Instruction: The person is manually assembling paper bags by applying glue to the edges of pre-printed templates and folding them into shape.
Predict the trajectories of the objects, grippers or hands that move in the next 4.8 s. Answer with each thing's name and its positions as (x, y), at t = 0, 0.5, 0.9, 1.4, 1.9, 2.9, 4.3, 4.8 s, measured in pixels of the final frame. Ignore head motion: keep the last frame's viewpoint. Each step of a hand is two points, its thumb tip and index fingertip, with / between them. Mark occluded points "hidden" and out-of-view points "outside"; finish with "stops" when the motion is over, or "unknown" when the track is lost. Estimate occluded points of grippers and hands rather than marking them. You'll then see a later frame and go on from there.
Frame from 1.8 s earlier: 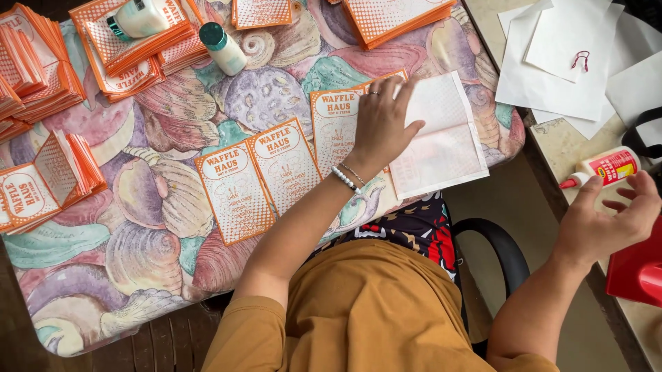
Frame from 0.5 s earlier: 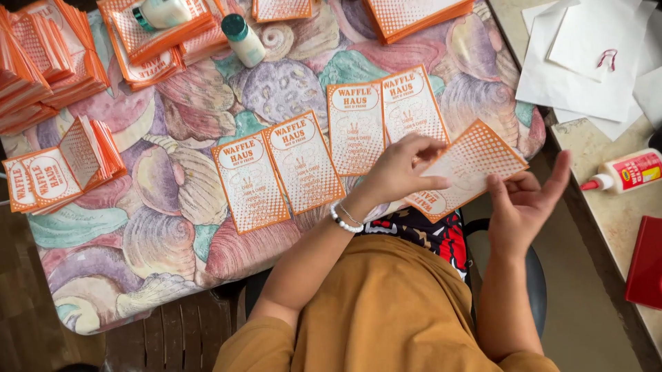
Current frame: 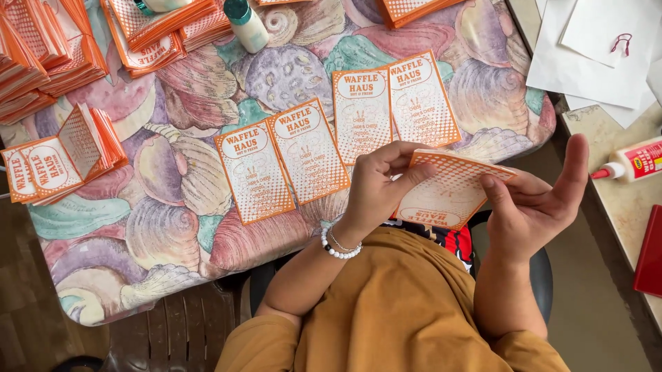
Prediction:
orange and white Waffle Haus paper bag: (451, 189) (441, 197) (436, 198) (429, 199) (425, 195) (438, 191) (460, 179) (459, 177)
left hand: (433, 169)/(428, 159) (419, 177)/(416, 170) (410, 172)/(412, 166) (405, 170)/(405, 168) (421, 179)/(418, 173) (410, 180)/(409, 148) (394, 160)/(397, 157) (397, 161)/(398, 158)
right hand: (487, 175)/(582, 145) (482, 177)/(570, 143) (480, 177)/(563, 142) (472, 180)/(541, 137) (442, 174)/(509, 128) (467, 191)/(476, 134) (520, 157)/(571, 120) (525, 154)/(577, 119)

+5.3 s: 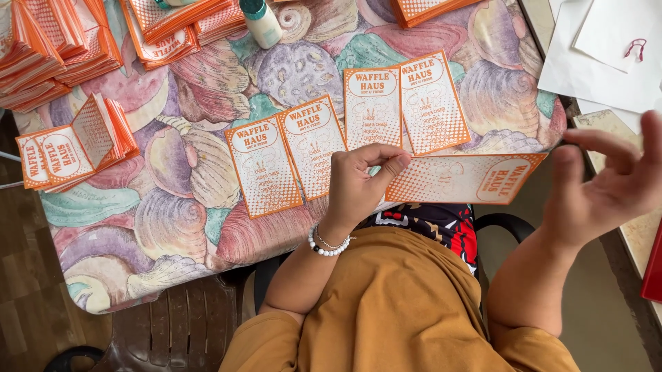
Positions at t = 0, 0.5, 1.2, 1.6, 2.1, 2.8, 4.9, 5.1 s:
orange and white Waffle Haus paper bag: (463, 178) (431, 172) (481, 98) (513, 75) (505, 76) (485, 47) stops
orange and white Waffle Haus paper bag: (433, 103) (433, 103) (433, 103) (433, 103) (429, 89) (465, 113) (450, 107) (451, 105)
left hand: (409, 159)/(407, 159) (402, 156)/(399, 156) (401, 138)/(408, 128) (449, 164)/(447, 128) (446, 137)/(451, 135) (464, 153)/(464, 141) (450, 148)/(468, 125) (444, 132)/(454, 112)
right hand: (542, 150)/(613, 117) (505, 148)/(512, 153) (470, 138)/(502, 103) (532, 93)/(539, 53) (533, 104)/(549, 77) (491, 138)/(498, 108) outside unknown

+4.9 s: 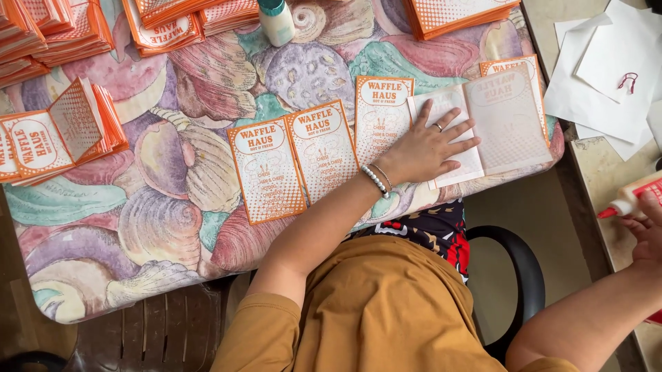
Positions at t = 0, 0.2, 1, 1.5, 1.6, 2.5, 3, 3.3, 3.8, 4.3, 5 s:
white glue bottle with red label and nozzle: (641, 194) (642, 194) (649, 192) (486, 181) (478, 180) (471, 185) (476, 184) (484, 186) (497, 182) (498, 184) (525, 180)
orange and white Waffle Haus paper bag: (480, 128) (480, 126) (481, 125) (477, 121) (475, 121) (462, 125) stops
left hand: (459, 164)/(476, 143) (452, 148)/(464, 128) (449, 156)/(462, 131) (432, 179)/(458, 144) (434, 180)/(460, 144) (431, 176)/(458, 143) stops

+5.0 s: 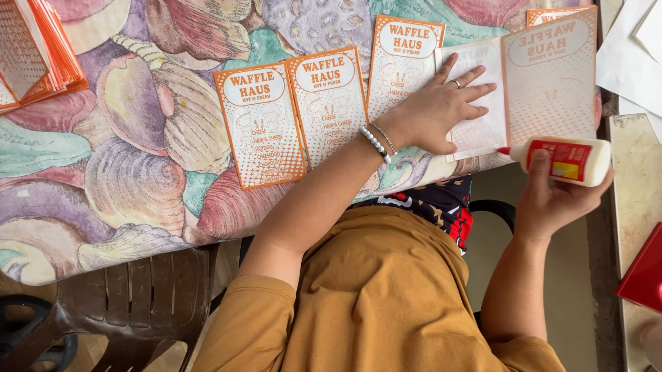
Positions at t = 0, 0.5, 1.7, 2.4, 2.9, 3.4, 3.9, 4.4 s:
white glue bottle with red label and nozzle: (564, 161) (565, 160) (565, 159) (579, 158) (632, 196) (661, 222) (597, 192) (580, 179)
orange and white Waffle Haus paper bag: (511, 89) (510, 90) (506, 91) (510, 93) (504, 96) (573, 72) (492, 109) (479, 114)
left hand: (447, 146)/(485, 114) (447, 148)/(486, 114) (446, 147)/(485, 114) (446, 143)/(485, 116) (486, 87)/(536, 4) (541, 42)/(523, 39) (450, 100)/(457, 81) (444, 105)/(448, 86)
right hand: (546, 149)/(593, 152) (547, 151)/(594, 154) (548, 149)/(589, 153) (563, 148)/(598, 158) (619, 187)/(655, 195) outside (580, 184)/(630, 188) (558, 170)/(619, 176)

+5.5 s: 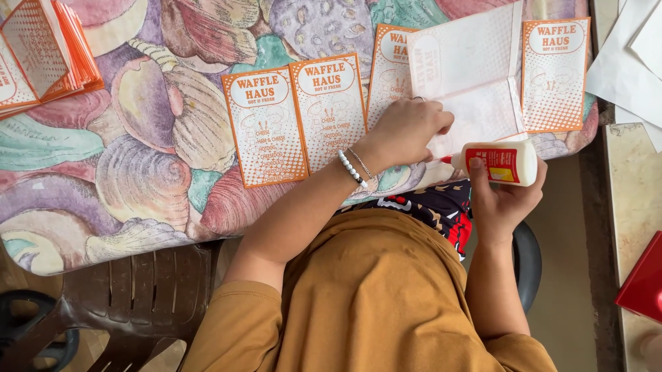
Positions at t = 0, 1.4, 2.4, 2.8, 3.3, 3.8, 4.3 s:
white glue bottle with red label and nozzle: (496, 162) (529, 159) (515, 164) (536, 159) (574, 150) (581, 148) (591, 157)
right hand: (476, 158)/(512, 159) (511, 151)/(550, 156) (496, 157)/(536, 159) (518, 154)/(560, 155) (558, 139)/(595, 145) (566, 139)/(610, 143) (573, 147)/(623, 153)

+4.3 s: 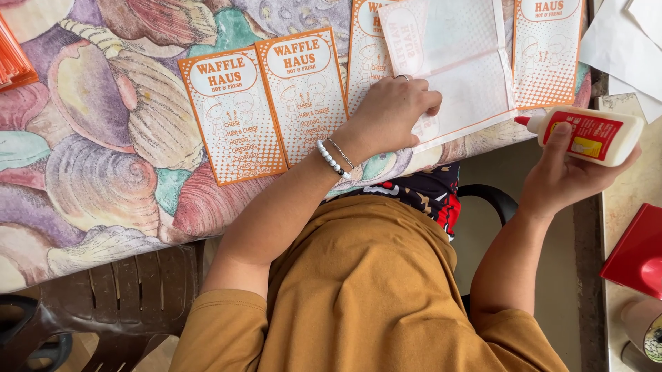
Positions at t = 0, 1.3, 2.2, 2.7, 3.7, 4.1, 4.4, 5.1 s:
white glue bottle with red label and nozzle: (588, 135) (570, 134) (633, 145) (644, 158) outside stops
orange and white Waffle Haus paper bag: (450, 64) (451, 65) (459, 69) (451, 69) (466, 104) (513, 137) (480, 171) (494, 185)
left hand: (412, 138)/(425, 117) (411, 138)/(425, 114) (426, 74)/(406, 30) (411, 60)/(402, 2) (456, 92)/(464, 55) (484, 134)/(471, 126) (474, 164)/(467, 119) (478, 162)/(479, 152)
right hand: (569, 124)/(622, 130) (541, 128)/(602, 129) (637, 138)/(628, 141) (637, 150)/(630, 172) (655, 174)/outside (561, 165)/outside (504, 153)/(629, 109) (542, 160)/outside

